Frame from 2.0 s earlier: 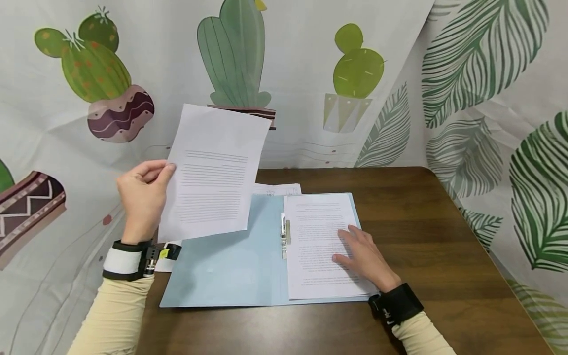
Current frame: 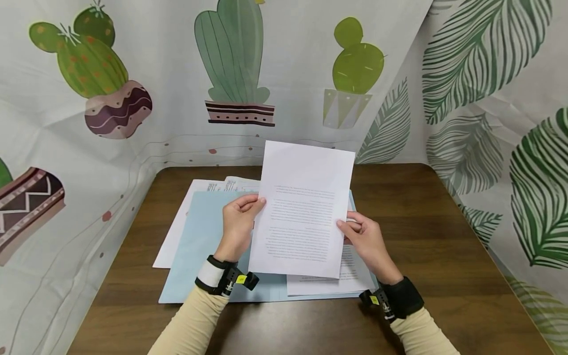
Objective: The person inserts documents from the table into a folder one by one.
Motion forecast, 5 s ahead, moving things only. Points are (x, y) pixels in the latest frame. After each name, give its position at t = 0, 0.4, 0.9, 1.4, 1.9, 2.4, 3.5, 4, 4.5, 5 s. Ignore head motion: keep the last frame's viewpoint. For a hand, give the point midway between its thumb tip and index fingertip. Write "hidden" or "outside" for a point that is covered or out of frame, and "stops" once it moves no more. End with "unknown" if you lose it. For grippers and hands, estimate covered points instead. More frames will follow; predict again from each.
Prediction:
white sheet with printed text: (302, 210) (304, 212) (316, 216) (332, 220) (344, 227) (347, 230) (332, 233) (326, 235) (324, 237) (324, 240)
left hand: (261, 197) (263, 199) (266, 207) (265, 227) (269, 250) (269, 257) (269, 257) unknown
right hand: (333, 219) (336, 218) (347, 217) (361, 220) (372, 225) (375, 227) (360, 228) (353, 228) (350, 229) (349, 232)

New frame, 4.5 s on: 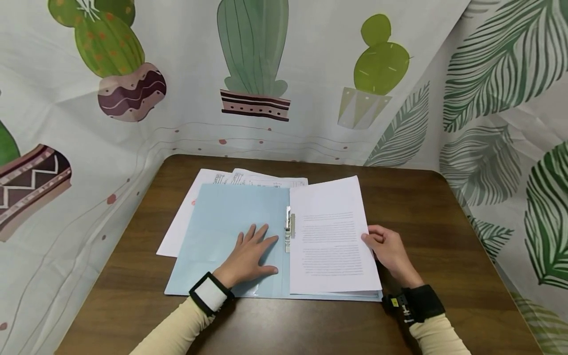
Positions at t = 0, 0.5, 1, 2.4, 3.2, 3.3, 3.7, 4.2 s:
right hand: (358, 232) (357, 234) (358, 235) (362, 231) (358, 193) (355, 188) (343, 181) (327, 176)

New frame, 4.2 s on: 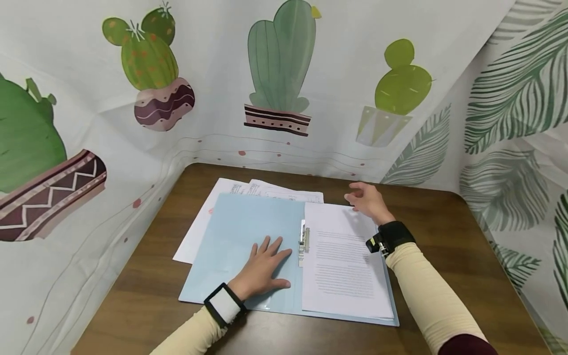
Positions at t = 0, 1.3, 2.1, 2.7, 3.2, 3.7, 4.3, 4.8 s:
right hand: (343, 190) (320, 189) (317, 192) stops

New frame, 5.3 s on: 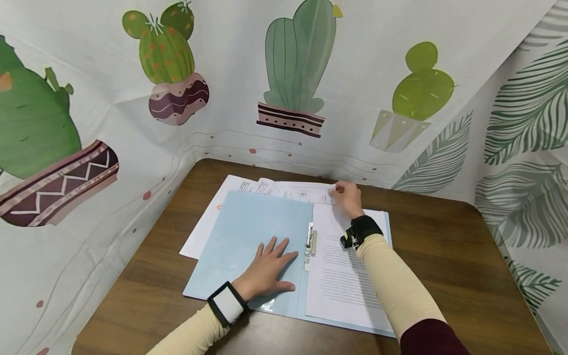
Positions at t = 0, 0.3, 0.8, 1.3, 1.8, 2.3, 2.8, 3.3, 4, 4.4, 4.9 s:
white sheet with technical drawing: (304, 192) (306, 191) (309, 187) (312, 183) (320, 181) (326, 177) (331, 173) (336, 169) (341, 166) (347, 158) (360, 160)
right hand: (327, 190) (330, 185) (331, 173) (337, 162) (345, 156) (353, 150) (362, 143) (369, 138) (375, 132) (385, 127) (402, 122)

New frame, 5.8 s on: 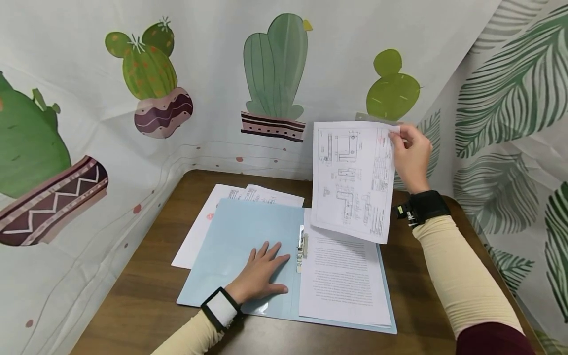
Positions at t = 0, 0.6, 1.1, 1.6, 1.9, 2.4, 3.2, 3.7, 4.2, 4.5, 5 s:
white sheet with technical drawing: (353, 180) (359, 193) (367, 210) (375, 232) (379, 240) (381, 249) (362, 256) (350, 255) (343, 258) stops
right hand: (388, 131) (394, 143) (400, 163) (403, 187) (406, 196) (406, 206) (382, 211) (370, 210) (364, 211) stops

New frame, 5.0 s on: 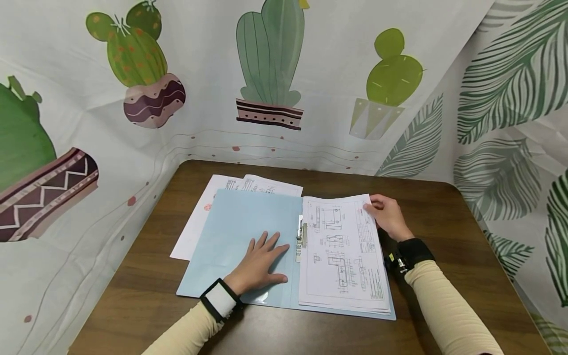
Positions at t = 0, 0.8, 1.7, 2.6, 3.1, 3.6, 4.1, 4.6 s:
right hand: (360, 203) (370, 213) (355, 227) (355, 228) (356, 199) (335, 181) (317, 179) (305, 180)

